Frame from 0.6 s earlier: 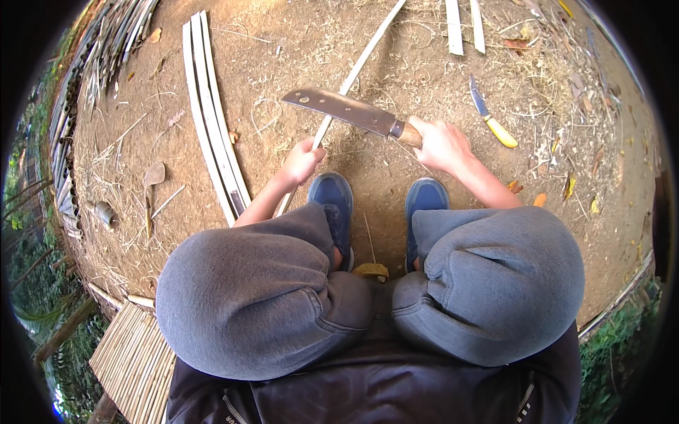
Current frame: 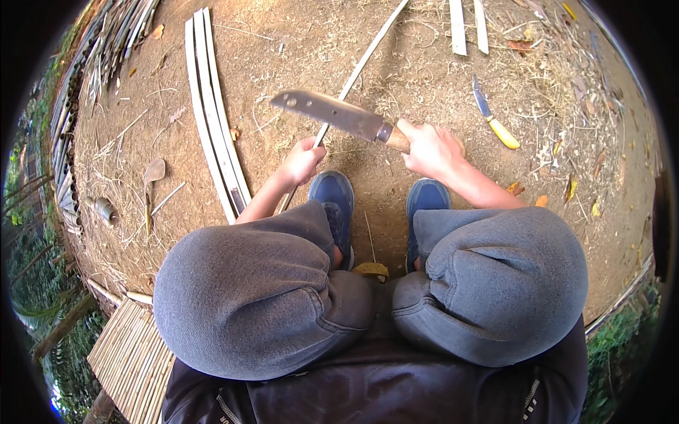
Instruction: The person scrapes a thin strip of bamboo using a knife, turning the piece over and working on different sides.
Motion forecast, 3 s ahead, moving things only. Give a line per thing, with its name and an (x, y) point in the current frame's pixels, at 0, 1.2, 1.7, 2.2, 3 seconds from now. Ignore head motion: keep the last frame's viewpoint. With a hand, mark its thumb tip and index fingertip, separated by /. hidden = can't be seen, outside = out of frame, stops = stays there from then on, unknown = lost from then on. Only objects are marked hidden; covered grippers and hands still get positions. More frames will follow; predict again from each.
large knife with wooden handle: (346, 117) (396, 49) (393, 59) (369, 77) (347, 120)
left hand: (323, 151)/(323, 155) (307, 157)/(304, 157) (309, 155)/(310, 162) (317, 147)/(305, 150) (314, 146)/(302, 145)
right hand: (413, 146)/(409, 131) (441, 100)/(434, 88) (435, 108)/(432, 93) (419, 119)/(414, 106) (410, 151)/(405, 134)

